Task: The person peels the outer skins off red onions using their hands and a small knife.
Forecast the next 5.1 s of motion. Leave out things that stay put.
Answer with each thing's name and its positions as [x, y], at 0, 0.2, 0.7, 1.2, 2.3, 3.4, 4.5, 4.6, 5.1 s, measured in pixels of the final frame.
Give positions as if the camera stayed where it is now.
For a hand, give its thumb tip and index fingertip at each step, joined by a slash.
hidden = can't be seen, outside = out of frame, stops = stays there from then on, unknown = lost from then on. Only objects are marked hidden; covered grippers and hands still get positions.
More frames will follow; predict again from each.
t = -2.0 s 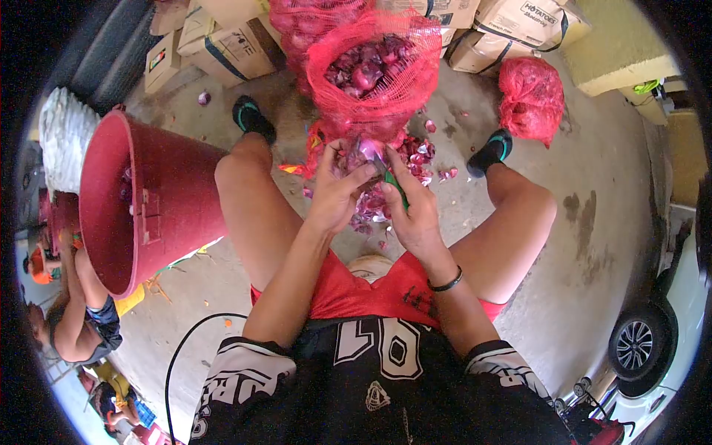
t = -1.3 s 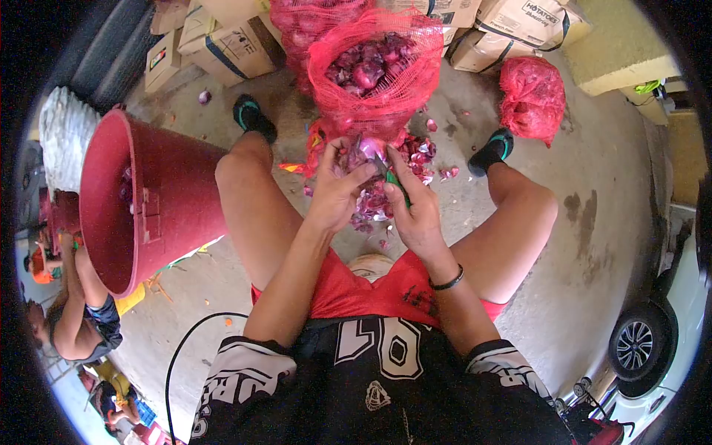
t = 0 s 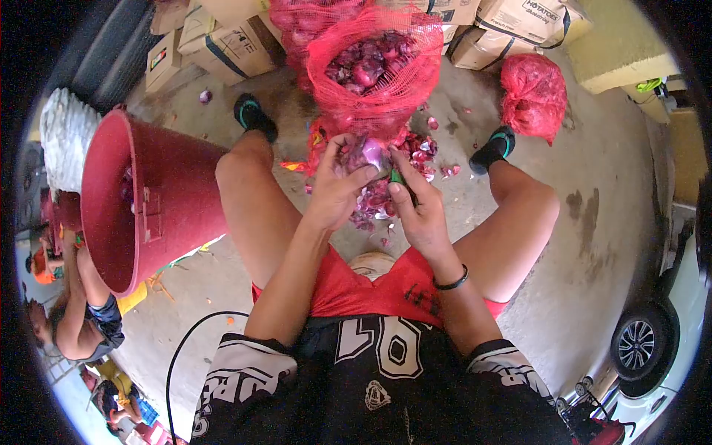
red onion: [370, 158] [373, 160] [359, 167] [374, 174] [358, 148] [364, 165] [380, 167] [381, 165] [367, 149]
small green-handled knife: [396, 176] [404, 176] [413, 181] [445, 177] [484, 181] [391, 177] [449, 183] [457, 183] [397, 180]
left hand: [372, 171]/[356, 139] [369, 171]/[358, 136] [355, 161]/[360, 132] [350, 162]/[373, 153] [341, 147]/[348, 134] [345, 141]/[376, 146] [378, 185]/[372, 138] [375, 184]/[371, 137] [343, 149]/[369, 140]
right hand: [391, 186]/[395, 153] [398, 183]/[401, 154] [410, 186]/[402, 157] [449, 158]/[443, 137] [501, 163]/[499, 139] [388, 188]/[391, 150] [457, 159]/[456, 135] [469, 159]/[468, 137] [394, 188]/[403, 152]

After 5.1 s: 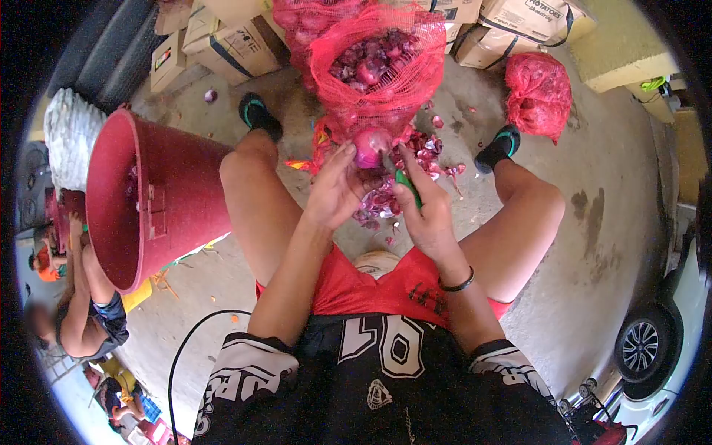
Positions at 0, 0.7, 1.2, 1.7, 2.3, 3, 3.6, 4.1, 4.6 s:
small green-handled knife: [400, 177] [397, 176] [406, 175] [433, 163] [391, 180] [423, 170] [411, 201] [408, 206] [403, 189]
left hand: [347, 146]/[373, 138] [348, 144]/[380, 140] [353, 146]/[382, 143] [359, 162]/[356, 126] [375, 183]/[362, 138] [370, 182]/[362, 138] [362, 156]/[362, 134] [381, 181]/[366, 135] [362, 163]/[353, 136]
right hand: [397, 186]/[406, 150] [393, 185]/[400, 145] [404, 181]/[404, 150] [429, 170]/[433, 145] [389, 188]/[401, 149] [419, 176]/[417, 151] [408, 183]/[399, 160] [403, 189]/[397, 167] [393, 196]/[395, 163]

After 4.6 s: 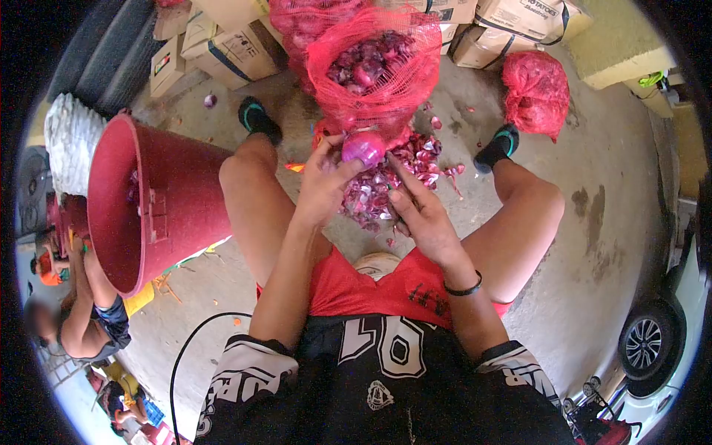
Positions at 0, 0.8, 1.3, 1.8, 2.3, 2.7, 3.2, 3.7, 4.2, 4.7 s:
red onion: [363, 150] [371, 163] [375, 167] [363, 162] [365, 153] [363, 153] [365, 153] [365, 152] [366, 155] [370, 156]
small green-handled knife: [400, 189] [394, 182] [428, 170] [446, 177] [390, 175] [393, 175] [396, 176] [399, 175] [393, 174] [426, 169]
left hand: [360, 164]/[350, 137] [358, 153]/[367, 151] [360, 158]/[374, 150] [334, 157]/[362, 143] [350, 154]/[363, 141] [354, 154]/[360, 139] [350, 154]/[363, 136] [354, 152]/[361, 136] [352, 153]/[366, 139] [345, 153]/[370, 139]
right hand: [390, 196]/[392, 163] [390, 191]/[392, 154] [426, 172]/[422, 149] [443, 158]/[442, 137] [385, 184]/[392, 146] [390, 182]/[393, 148] [392, 182]/[397, 146] [394, 182]/[395, 146] [391, 181]/[390, 149] [418, 168]/[419, 139]

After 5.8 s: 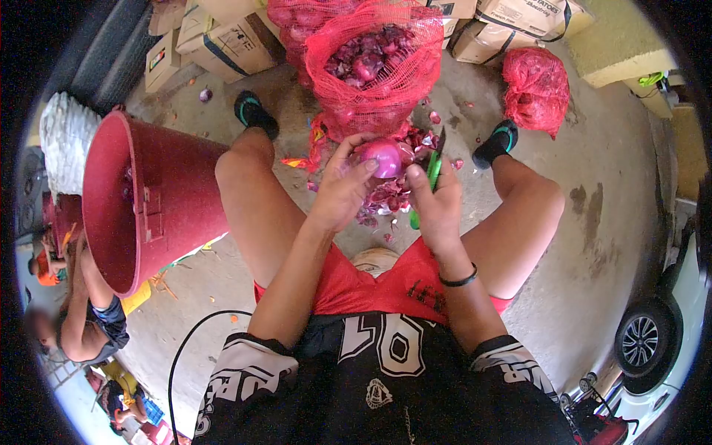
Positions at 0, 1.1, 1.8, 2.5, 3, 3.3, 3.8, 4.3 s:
red onion: [380, 159] [378, 169] [368, 159] [371, 167] [384, 173] [392, 184] [386, 168] [390, 188]
small green-handled knife: [434, 169] [472, 157] [404, 180] [425, 172] [430, 177] [444, 168] [456, 162] [438, 170]
left hand: [375, 166]/[372, 134] [345, 156]/[385, 156] [347, 149]/[364, 136] [361, 173]/[367, 137] [384, 192]/[381, 145] [390, 207]/[392, 155] [390, 193]/[381, 142] [392, 208]/[397, 159]
right hand: [409, 167]/[413, 165] [449, 147]/[454, 148] [401, 195]/[404, 148] [421, 179]/[415, 151] [409, 181]/[416, 156] [421, 167]/[428, 161] [430, 163]/[435, 149] [411, 178]/[417, 172]

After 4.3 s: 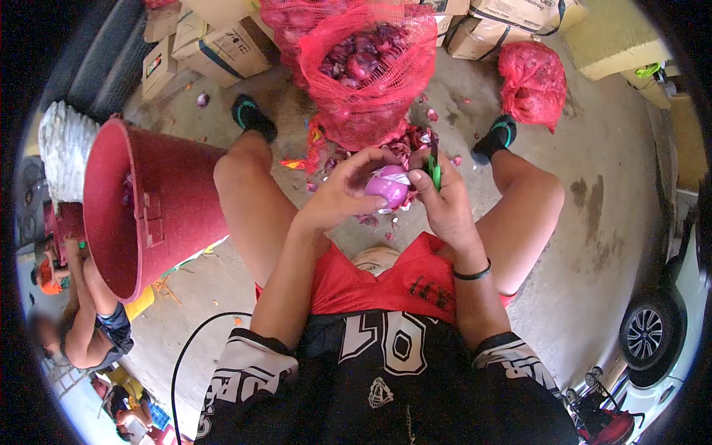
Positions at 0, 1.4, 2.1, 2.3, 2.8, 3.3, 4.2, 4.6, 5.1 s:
red onion: [387, 186] [94, 134] hidden hidden hidden hidden hidden hidden hidden
small green-handled knife: [435, 167] [460, 163] [424, 175] [419, 174] [420, 161] [429, 75] [434, 111] [401, 164] [405, 166]
red onion: hidden hidden hidden hidden [337, 57] [349, 99] [369, 128] [379, 146] [378, 160]
left hand: [389, 206]/[393, 157] [119, 126]/[131, 96] [408, 90]/[418, 71] [415, 92]/[420, 73] [342, 57]/[337, 47] [345, 91]/[346, 85] [363, 140]/[361, 104] [378, 167]/[372, 128] [370, 160]/[376, 147]
right hand: [407, 175]/[414, 169] [442, 166]/[446, 165] [413, 182]/[423, 172] [408, 182]/[417, 171] [409, 166]/[412, 145] [417, 85]/[427, 51] [429, 125]/[435, 95] [399, 174]/[409, 133] [402, 174]/[403, 146]

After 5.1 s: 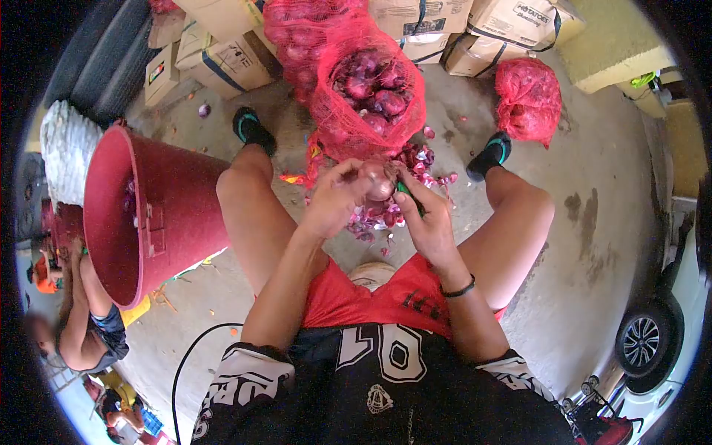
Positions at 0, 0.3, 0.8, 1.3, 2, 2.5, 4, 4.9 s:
small green-handled knife: [402, 188] [413, 203] [436, 200] [413, 188] [408, 184] [395, 185] [406, 201] [404, 209]
red onion: [376, 181] [380, 175] [375, 178] [368, 168] [370, 172] [367, 171] [377, 180] [381, 182]
left hand: [368, 182]/[374, 168] [366, 174]/[373, 157] [373, 194]/[375, 157] [378, 183]/[361, 152] [380, 186]/[362, 154] [380, 184]/[360, 153] [388, 196]/[380, 161] [381, 199]/[380, 165]
right hand: [398, 196]/[400, 168] [416, 189]/[399, 172] [441, 174]/[427, 158] [409, 196]/[420, 166] [405, 194]/[411, 160] [396, 199]/[397, 166] [399, 208]/[406, 172] [405, 219]/[410, 186]

